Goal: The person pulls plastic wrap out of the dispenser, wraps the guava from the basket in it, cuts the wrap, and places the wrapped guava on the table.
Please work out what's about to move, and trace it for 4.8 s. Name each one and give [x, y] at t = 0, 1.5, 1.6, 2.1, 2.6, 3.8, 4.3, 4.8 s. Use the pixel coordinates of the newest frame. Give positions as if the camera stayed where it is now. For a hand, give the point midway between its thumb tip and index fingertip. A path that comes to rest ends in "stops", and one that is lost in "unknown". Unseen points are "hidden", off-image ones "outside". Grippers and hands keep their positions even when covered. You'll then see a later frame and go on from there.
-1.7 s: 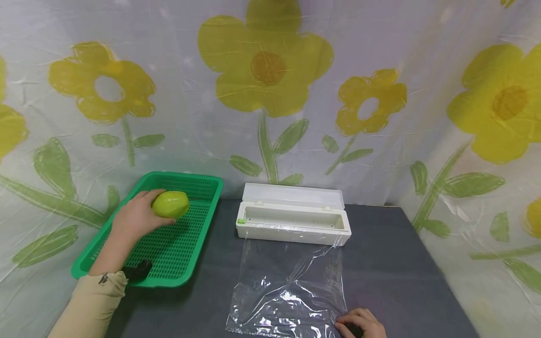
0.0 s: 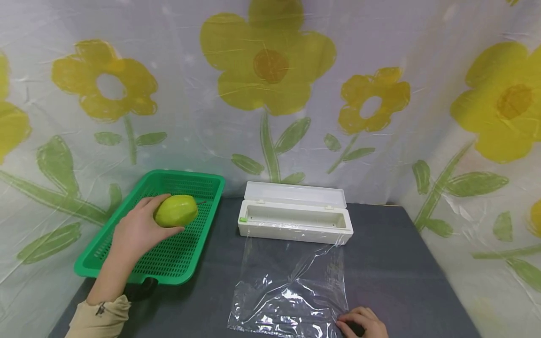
green guava: [176, 211] [193, 226] [195, 227] [209, 232] [221, 235] [239, 243] [249, 250] [252, 252]
left hand: [173, 213] [191, 226] [192, 227] [206, 231] [219, 234] [236, 242] [245, 248] [247, 250]

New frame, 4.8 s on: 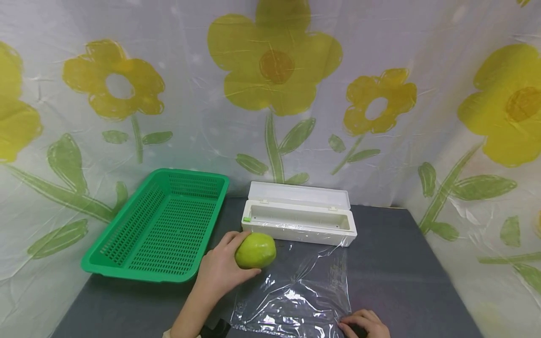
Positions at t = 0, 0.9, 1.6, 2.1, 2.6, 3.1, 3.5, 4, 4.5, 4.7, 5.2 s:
green guava: [255, 252] [263, 254] [277, 264] [290, 272] [298, 279] [302, 281] [303, 282] [307, 281] [308, 285] stops
left hand: [251, 250] [258, 254] [272, 263] [285, 271] [292, 276] [296, 280] [298, 281] [301, 281] [300, 282] [300, 282] [277, 280]

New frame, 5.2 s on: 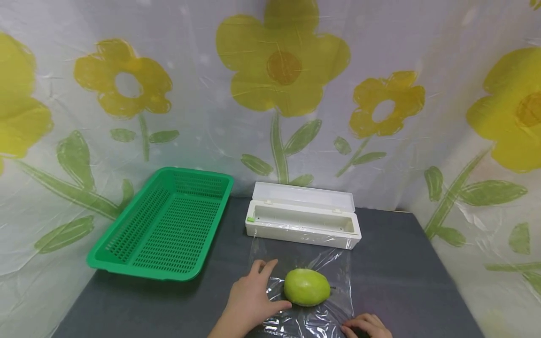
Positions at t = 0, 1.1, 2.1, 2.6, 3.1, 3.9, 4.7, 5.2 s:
clear plastic wrap sheet: [298, 291] [298, 291] [298, 291] [298, 289] [300, 289] [300, 286] [301, 280] [301, 276]
left hand: [280, 281] [245, 309] [240, 331] [239, 326] [238, 327] [243, 319] [243, 300] [245, 292]

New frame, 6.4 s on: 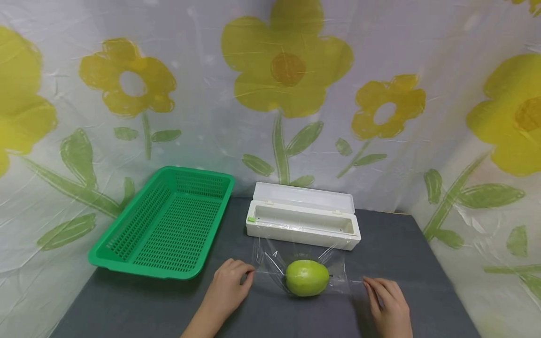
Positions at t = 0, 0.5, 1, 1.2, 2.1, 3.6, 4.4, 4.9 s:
green guava: [307, 278] [307, 278] [306, 274] [306, 272] [305, 267] [306, 267] [307, 277] [305, 274]
left hand: [249, 272] [251, 268] [253, 265] [255, 264] [258, 262] [253, 263] [297, 280] [295, 274]
right hand: [359, 280] [355, 271] [349, 267] [346, 268] [333, 272] [336, 274] [340, 271] [312, 281]

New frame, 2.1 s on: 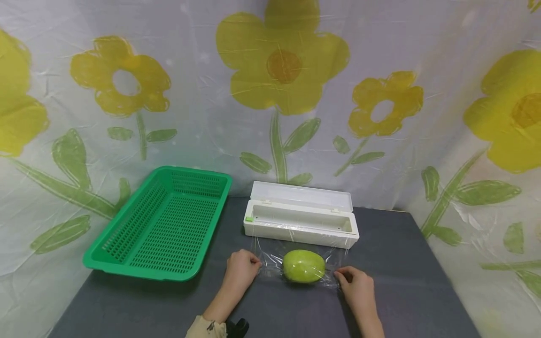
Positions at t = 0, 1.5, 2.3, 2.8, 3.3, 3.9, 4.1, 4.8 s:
left hand: [256, 262] [251, 263] [296, 279] [294, 274] [293, 269] [297, 284] [298, 279] [298, 266]
right hand: [332, 271] [335, 273] [339, 269] [311, 280] [301, 285] [302, 279] [302, 276] [301, 270]

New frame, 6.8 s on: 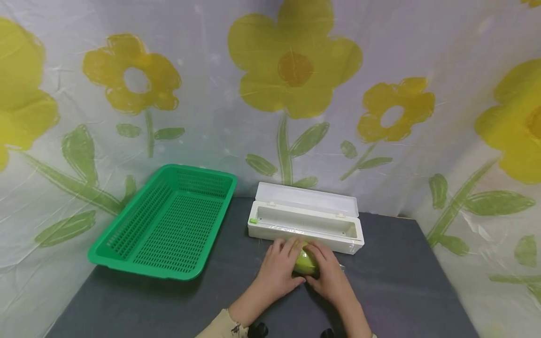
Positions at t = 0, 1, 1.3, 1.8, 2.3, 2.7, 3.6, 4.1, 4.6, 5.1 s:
green guava: [305, 260] [307, 256] [306, 253] [304, 252] [306, 251] [308, 251] [308, 248] [309, 241] [320, 213] [321, 193]
clear plastic wrap sheet: [304, 259] [305, 255] [305, 253] [304, 253] [306, 251] [307, 251] [307, 248] [309, 242] [319, 215] [320, 197]
left hand: [300, 259] [298, 251] [298, 250] [297, 248] [298, 245] [299, 249] [298, 244] [300, 238] [309, 210] [309, 190]
right hand: [301, 261] [300, 254] [302, 252] [301, 253] [310, 250] [310, 251] [309, 248] [311, 240] [321, 214] [320, 194]

